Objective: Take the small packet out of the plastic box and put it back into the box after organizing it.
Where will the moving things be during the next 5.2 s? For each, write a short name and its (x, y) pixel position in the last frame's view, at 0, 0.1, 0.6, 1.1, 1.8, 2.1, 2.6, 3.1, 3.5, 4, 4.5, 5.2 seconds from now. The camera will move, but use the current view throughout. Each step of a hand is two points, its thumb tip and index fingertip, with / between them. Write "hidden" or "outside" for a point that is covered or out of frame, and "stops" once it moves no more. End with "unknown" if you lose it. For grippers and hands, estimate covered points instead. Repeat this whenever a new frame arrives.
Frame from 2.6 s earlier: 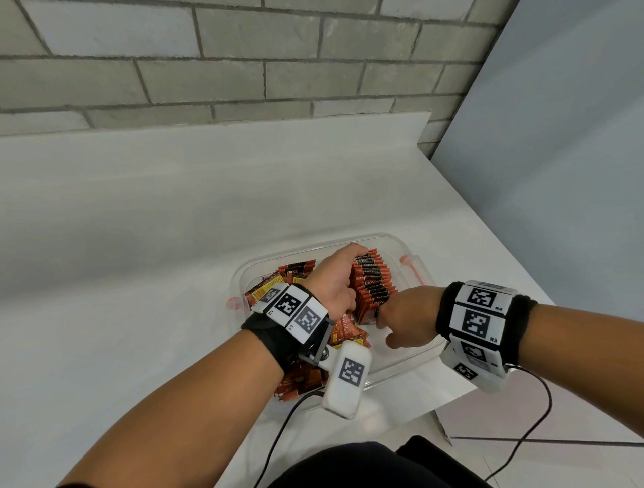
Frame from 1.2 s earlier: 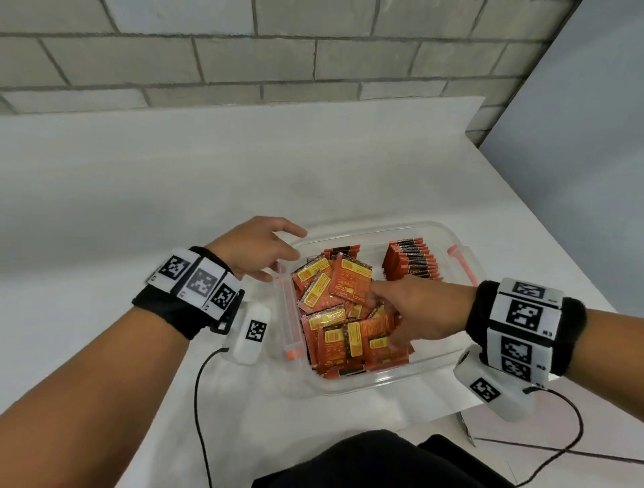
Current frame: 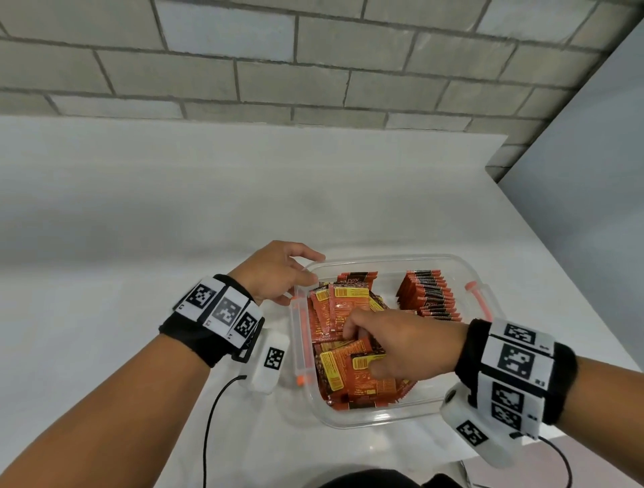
bunch of orange coffee packets: (354, 366) (354, 373) (400, 310) (411, 260) (430, 259) (428, 258) (430, 256) (432, 257) (436, 250) (439, 260) (428, 254) (382, 249)
left hand: (320, 276)/(327, 259) (320, 276)/(327, 259) (379, 227)/(370, 209) (424, 272)/(434, 272) (441, 283)/(439, 268) (431, 260)/(438, 249) (423, 270)/(432, 245) (422, 253)/(431, 243) (433, 237)/(440, 234) (443, 264)/(454, 267) (451, 254)/(469, 249) (405, 232)/(405, 222)
right hand: (364, 372)/(342, 340) (363, 380)/(340, 349) (403, 312)/(387, 293) (418, 260)/(417, 214) (457, 255)/(452, 235) (451, 261)/(448, 230) (465, 255)/(469, 252) (462, 260)/(463, 242) (457, 257)/(457, 236) (415, 310)/(455, 188) (409, 294)/(420, 177) (430, 348)/(440, 350)

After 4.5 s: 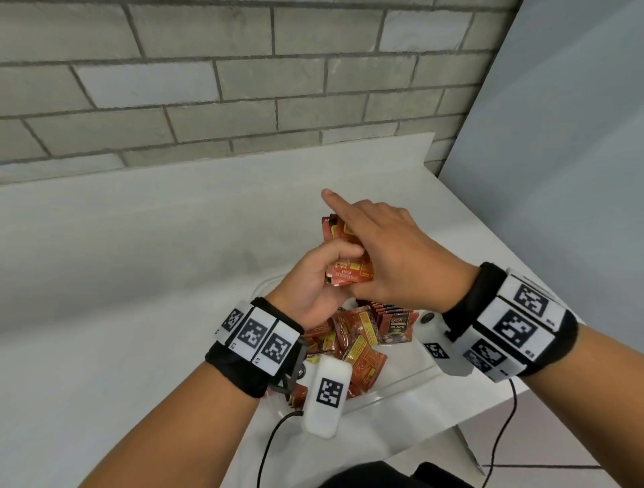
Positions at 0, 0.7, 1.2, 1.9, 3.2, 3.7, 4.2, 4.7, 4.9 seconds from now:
bunch of orange coffee packets: (346, 254) (315, 257) (315, 263) (310, 261) (336, 263) (325, 264) (325, 263) (326, 264) (337, 270)
orange coffee packet: hidden hidden hidden (343, 373) (374, 253) (397, 327) stops
left hand: (365, 250)/(375, 243) (330, 238)/(331, 229) (331, 247)/(332, 237) (330, 243)/(329, 234) (359, 261)/(365, 230) (338, 245)/(345, 234) (337, 246)/(346, 235) (338, 247)/(345, 236) (347, 260)/(358, 240)
right hand: (341, 292)/(327, 189) (381, 338)/(390, 337) (360, 354)/(353, 334) (354, 375)/(341, 365) (386, 250)/(387, 240) (408, 320)/(406, 323) (406, 316)/(407, 323) (405, 318)/(407, 314) (397, 287)/(396, 281)

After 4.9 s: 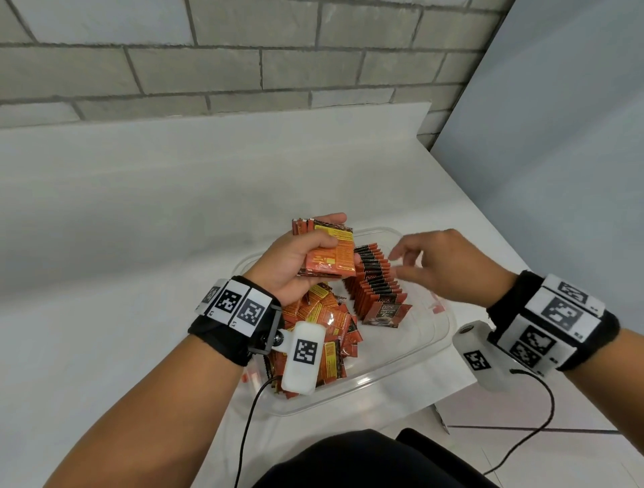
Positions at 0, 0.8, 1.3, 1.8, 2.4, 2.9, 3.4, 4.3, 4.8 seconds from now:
bunch of orange coffee packets: (326, 250) (314, 244) (320, 248) (319, 246) (320, 245) (320, 246) (326, 248) (310, 244) (320, 247)
orange coffee packet: hidden (346, 245) (347, 260) (391, 315) (378, 317) (381, 318) (387, 318) stops
orange coffee packet: hidden hidden hidden hidden hidden hidden hidden (338, 242) (368, 282)
left hand: (337, 239)/(350, 218) (345, 245)/(347, 213) (348, 250)/(355, 219) (335, 228)/(344, 215) (339, 229)/(344, 215) (340, 229)/(344, 215) (336, 239)/(345, 220) (336, 241)/(343, 210) (342, 231)/(346, 215)
right hand: (388, 268)/(388, 262) (349, 276)/(348, 251) (361, 244)/(355, 212) (406, 308)/(405, 309) (394, 297)/(395, 301) (394, 299)/(395, 296) (381, 262)/(386, 254) (351, 241)/(351, 222) (380, 280)/(379, 272)

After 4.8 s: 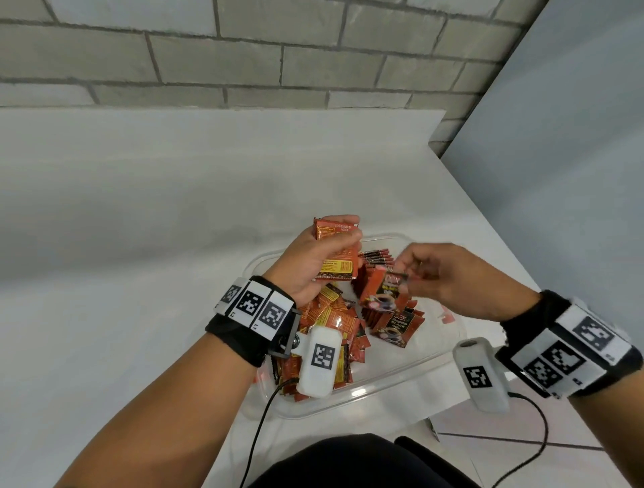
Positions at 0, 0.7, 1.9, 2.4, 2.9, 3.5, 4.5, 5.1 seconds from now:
bunch of orange coffee packets: (337, 251) (340, 252) (338, 253) (338, 252) (335, 255) (323, 247) (329, 246) (334, 251)
orange coffee packet: (385, 289) (400, 331) (395, 324) (396, 324) (402, 325) (402, 325) (402, 325) hidden
orange coffee packet: hidden hidden hidden hidden (361, 263) (358, 248) (372, 248) (402, 335)
left hand: (361, 236)/(364, 220) (361, 239)/(364, 222) (361, 239)/(364, 222) (358, 235)/(363, 222) (368, 253)/(371, 230) (352, 243)/(356, 217) (357, 256)/(363, 219) (354, 234)/(359, 221)
right hand: (395, 287)/(395, 279) (418, 319)/(418, 322) (405, 312)/(404, 302) (399, 320)/(407, 307) (373, 249)/(372, 216) (368, 256)/(370, 234) (381, 238)/(378, 210) (413, 331)/(402, 329)

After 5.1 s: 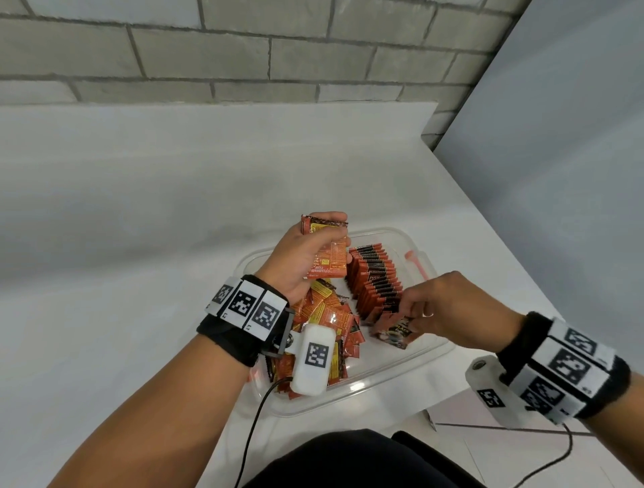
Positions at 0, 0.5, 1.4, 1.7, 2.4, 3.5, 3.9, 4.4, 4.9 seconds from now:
orange coffee packet: hidden hidden hidden (353, 255) (355, 239) (396, 327) stops
left hand: (346, 230)/(350, 217) (347, 229)/(350, 218) (340, 239)/(351, 221) (361, 249)/(363, 230) (351, 247)/(358, 228) (347, 225)/(354, 217) stops
right hand: (407, 326)/(396, 323) (412, 328)/(413, 326) (395, 314)/(409, 307) (380, 247)/(377, 219) (363, 273)/(368, 259) (411, 323)/(410, 325) (405, 310)/(410, 315) (404, 317)/(414, 316) (402, 317)/(414, 313)

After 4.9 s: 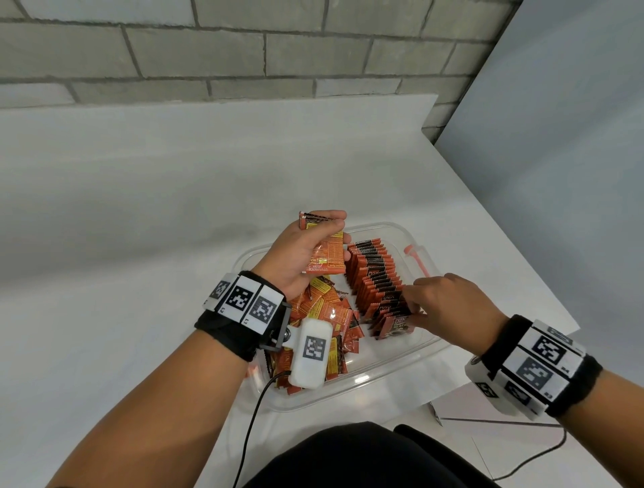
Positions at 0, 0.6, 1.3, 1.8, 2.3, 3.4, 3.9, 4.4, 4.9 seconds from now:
orange coffee packet: hidden (347, 259) (359, 239) (394, 311) (396, 324) (403, 329) (403, 329) (403, 329) hidden
orange coffee packet: hidden hidden hidden hidden hidden (331, 242) (369, 220) (394, 255) (406, 327)
left hand: (342, 222)/(350, 215) (355, 238)/(357, 230) (348, 244)/(354, 219) (338, 215)/(338, 210) (337, 213)/(338, 211) (336, 234)/(341, 225) (343, 201)/(352, 218) (389, 241)/(389, 239) (379, 269)/(370, 292)
right hand: (401, 311)/(413, 308) (351, 234)/(346, 212) (364, 221)/(356, 193) (405, 305)/(400, 299) (412, 312)/(410, 322) (398, 297)/(400, 285) (382, 227)/(397, 225) (399, 242)/(387, 224) (422, 318)/(414, 320)

